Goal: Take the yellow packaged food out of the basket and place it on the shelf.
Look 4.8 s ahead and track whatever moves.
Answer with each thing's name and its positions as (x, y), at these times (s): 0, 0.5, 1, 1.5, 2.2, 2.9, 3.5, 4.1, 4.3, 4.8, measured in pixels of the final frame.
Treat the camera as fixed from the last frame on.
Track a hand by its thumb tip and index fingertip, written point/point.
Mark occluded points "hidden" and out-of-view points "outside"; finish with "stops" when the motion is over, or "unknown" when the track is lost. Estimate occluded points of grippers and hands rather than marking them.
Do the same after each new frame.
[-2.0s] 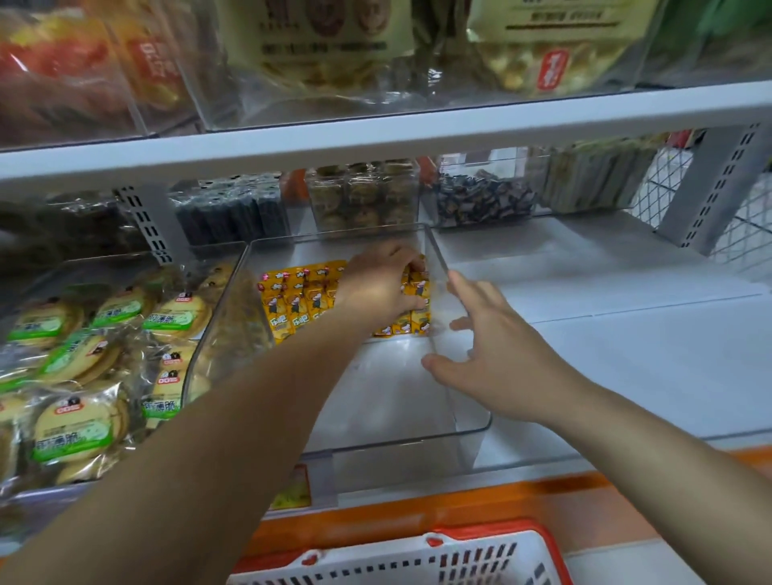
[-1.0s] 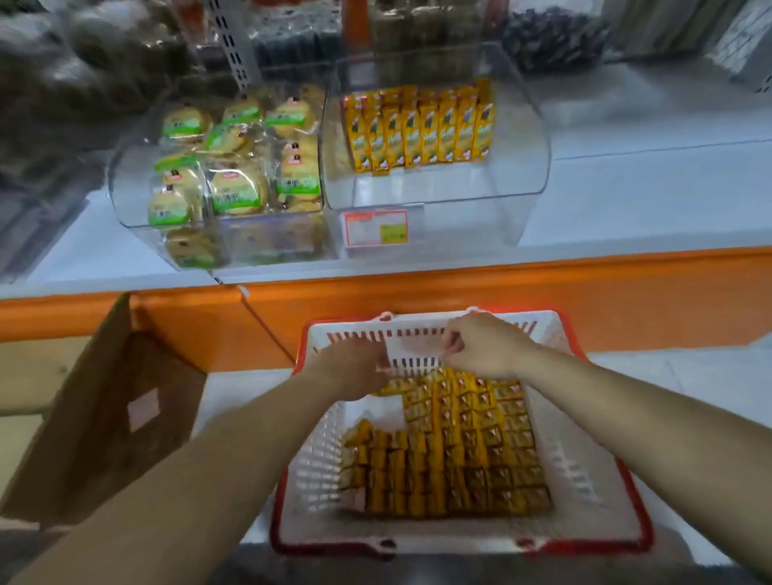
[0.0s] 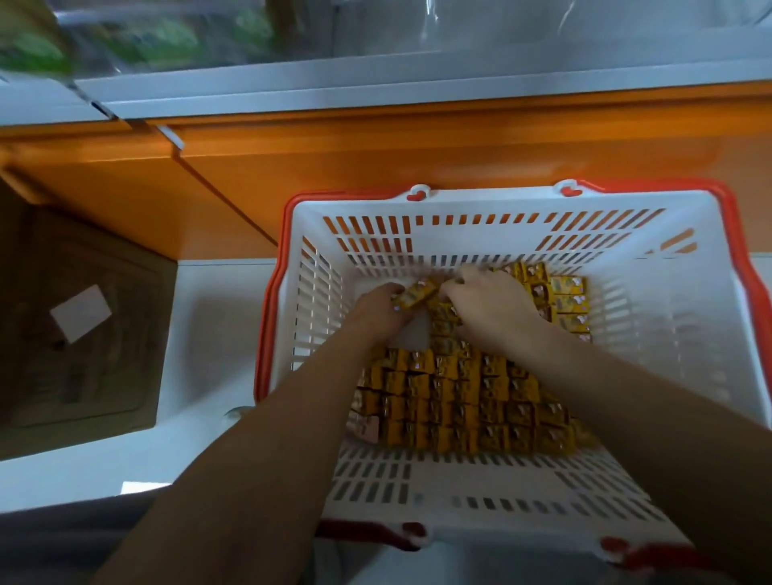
yellow snack packet: hidden hidden hidden (491, 269) hidden hidden hidden outside outside hidden
yellow snack packet: (444, 309) (440, 316) (439, 317) (461, 304) hidden hidden outside (637, 85) (632, 99) hidden
yellow snack packet: (416, 293) (401, 316) (400, 313) (396, 265) hidden outside (606, 201) (489, 106) (492, 96) hidden
yellow snack packet: hidden hidden hidden hidden hidden hidden (495, 69) (350, 107) (344, 62) hidden
left hand: (413, 308)/(403, 292) (397, 336)/(388, 315) (399, 333)/(391, 324) (394, 293)/(395, 291) unknown
right hand: (456, 321)/(446, 289) (453, 325)/(444, 302) (443, 330)/(435, 307) (483, 282)/(499, 259) unknown

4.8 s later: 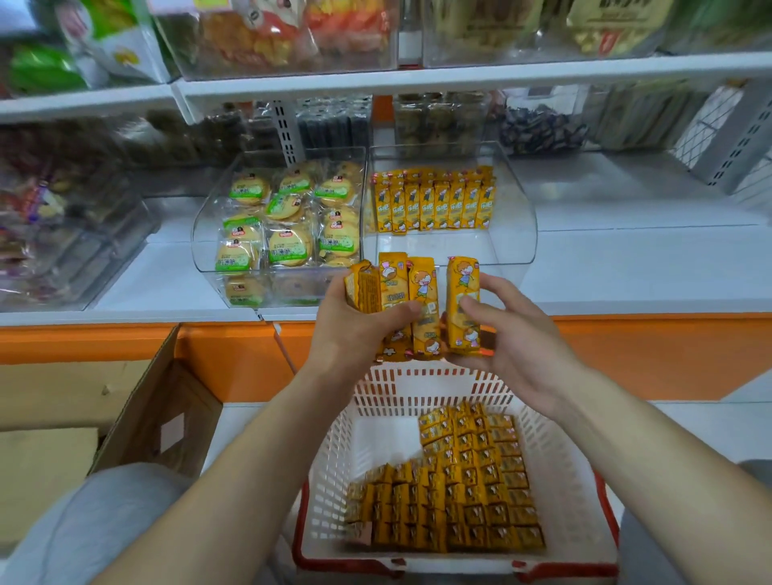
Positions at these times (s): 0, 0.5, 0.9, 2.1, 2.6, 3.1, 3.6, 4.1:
yellow snack packet: (463, 304) (412, 211) (384, 212) stops
yellow snack packet: (423, 308) (347, 251) (339, 246) (404, 268) (410, 209) (399, 217) stops
yellow snack packet: (394, 305) (321, 242) (314, 237) (378, 256) (338, 243) (333, 242) (351, 245) (419, 266)
yellow snack packet: (363, 296) (294, 235) (287, 231) (352, 248) (311, 234) (309, 235) (324, 237) (387, 267)
left hand: (421, 309)/(389, 284) (337, 246)/(310, 221) (330, 242)/(305, 219) (397, 262)/(378, 238) (354, 242)/(334, 223) (349, 245)/(329, 223) (362, 239)/(348, 230) (426, 274)/(418, 266)
right hand: (459, 300)/(457, 281) (410, 217)/(423, 181) (387, 215)/(389, 189) (403, 240)/(405, 219) (412, 211)/(418, 186) (396, 212)/(405, 194) (411, 213)/(405, 202) (421, 252)/(416, 230)

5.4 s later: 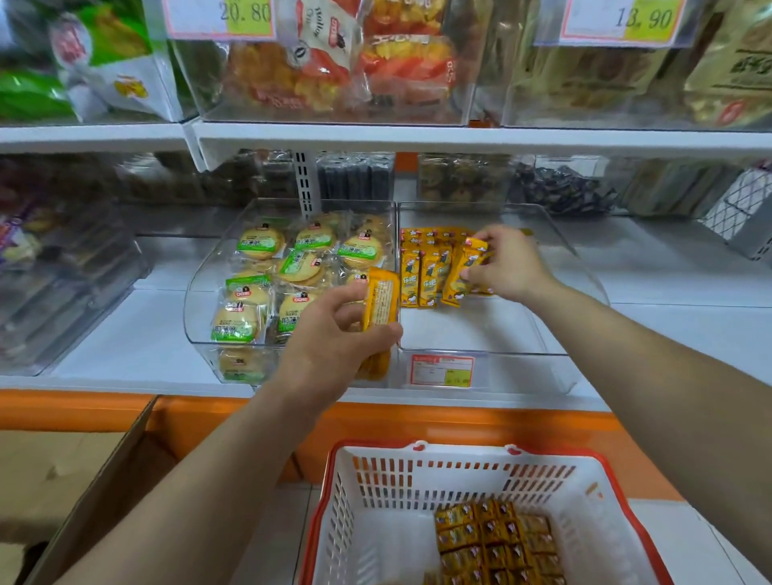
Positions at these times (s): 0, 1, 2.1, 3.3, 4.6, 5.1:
yellow snack packet: (463, 270) (450, 278) stops
yellow snack packet: (379, 321) (421, 350) (467, 330) (469, 279) hidden hidden
yellow snack packet: hidden hidden hidden hidden outside (455, 575)
yellow snack packet: hidden hidden hidden hidden outside (422, 574)
yellow snack packet: hidden hidden hidden hidden outside (406, 578)
left hand: (398, 324)/(381, 287) (449, 364)/(430, 318) (462, 329)/(437, 308) (423, 322)/(393, 271) outside (423, 566)/(416, 574)
right hand: (459, 279)/(469, 249) (481, 345)/(478, 329) (491, 341)/(491, 312) (480, 268)/(494, 245) outside/(441, 567) (450, 583)/(439, 556)

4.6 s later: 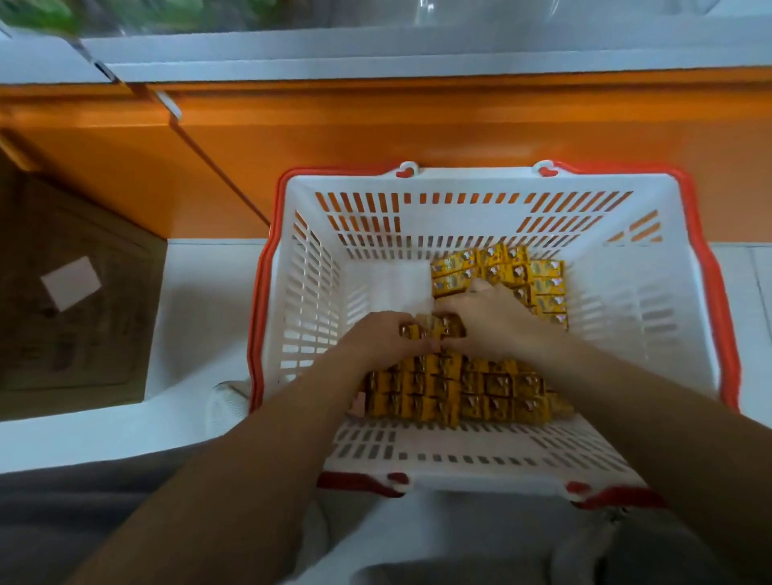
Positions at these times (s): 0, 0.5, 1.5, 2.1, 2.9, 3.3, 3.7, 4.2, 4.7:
yellow snack packet: (451, 326) (446, 314) (483, 204) outside hidden hidden hidden hidden outside
yellow snack packet: (434, 326) (430, 316) (461, 214) hidden hidden hidden hidden hidden hidden
yellow snack packet: (420, 328) (411, 314) (426, 241) hidden hidden hidden hidden hidden outside
yellow snack packet: (408, 330) (394, 317) (401, 266) outside hidden hidden hidden hidden outside
left hand: (442, 340)/(423, 324) (411, 308)/(406, 315) (435, 157)/(437, 208) unknown
right hand: (434, 339)/(432, 308) (439, 321)/(430, 299) (421, 263)/(451, 168) outside unknown

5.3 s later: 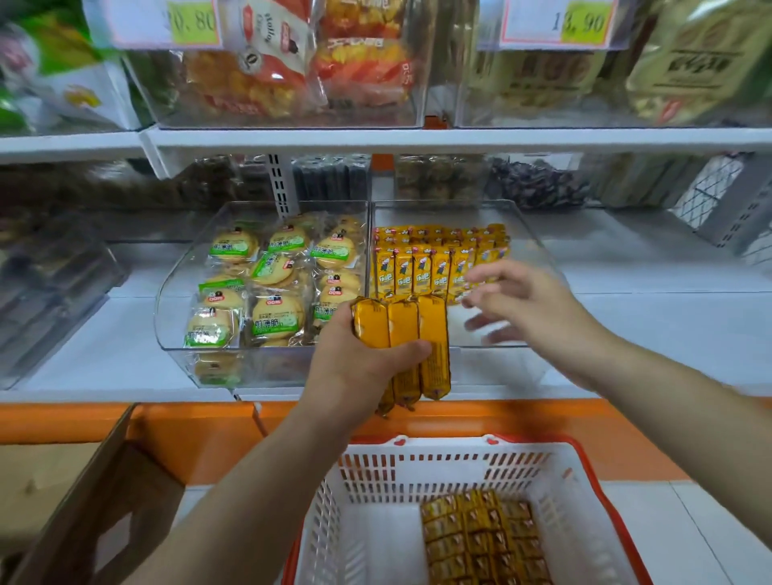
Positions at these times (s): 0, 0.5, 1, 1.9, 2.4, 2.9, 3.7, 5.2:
yellow snack packet: (434, 346) (484, 367) (484, 363) (482, 265) (472, 273) stops
yellow snack packet: (404, 350) (446, 378) (439, 373) (392, 346) (383, 340) (425, 362) (513, 391) (504, 255)
yellow snack packet: (373, 340) (404, 368) (398, 363) (360, 335) (353, 331) (392, 353) (442, 402) (412, 339)
left hand: (427, 345)/(397, 316) (473, 366)/(440, 333) (466, 360)/(431, 328) (413, 326)/(383, 312) (403, 323)/(377, 307) (444, 349)/(421, 332) (502, 408)/(478, 366) (438, 314)/(432, 306)
right hand: (469, 294)/(463, 279) (484, 388)/(481, 324) (485, 358)/(470, 311) (484, 264)/(482, 241) (476, 270)/(478, 245) (483, 326)/(484, 303) (521, 359)/(512, 331) (510, 249)/(509, 224)

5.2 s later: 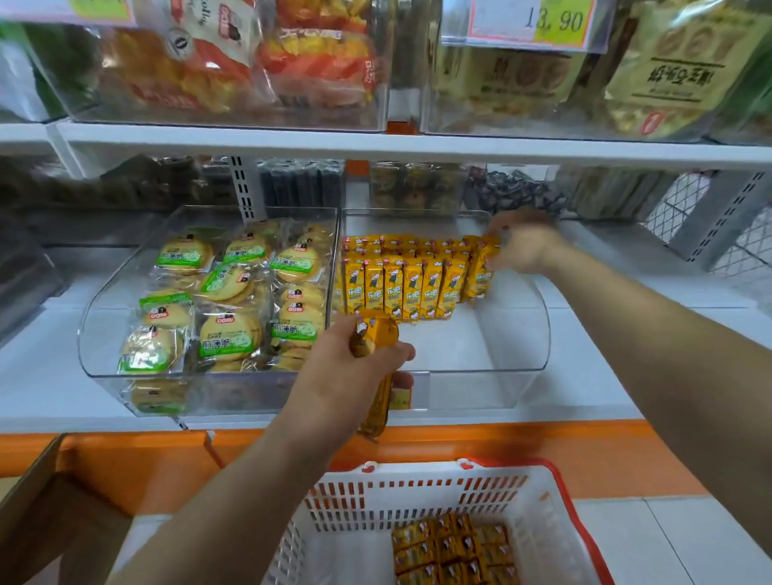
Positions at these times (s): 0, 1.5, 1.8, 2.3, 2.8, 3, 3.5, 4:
yellow snack packet: (480, 270) (478, 293) stops
yellow snack packet: (376, 368) (498, 391) (510, 394) (524, 285) (470, 268) (469, 271) (461, 274) (463, 280)
left hand: (405, 339)/(400, 330) (478, 379)/(439, 349) (494, 361)/(482, 326) (462, 274)/(455, 253) (444, 274)/(437, 253) (444, 273)/(435, 257) (441, 274)/(434, 258) (468, 284)/(467, 233)
right hand: (487, 264)/(486, 237) (533, 408)/(533, 394) (527, 386)/(519, 356) (526, 293)/(548, 255) (473, 266)/(469, 237) (474, 270)/(467, 240) (463, 271)/(458, 240) (487, 268)/(489, 236)

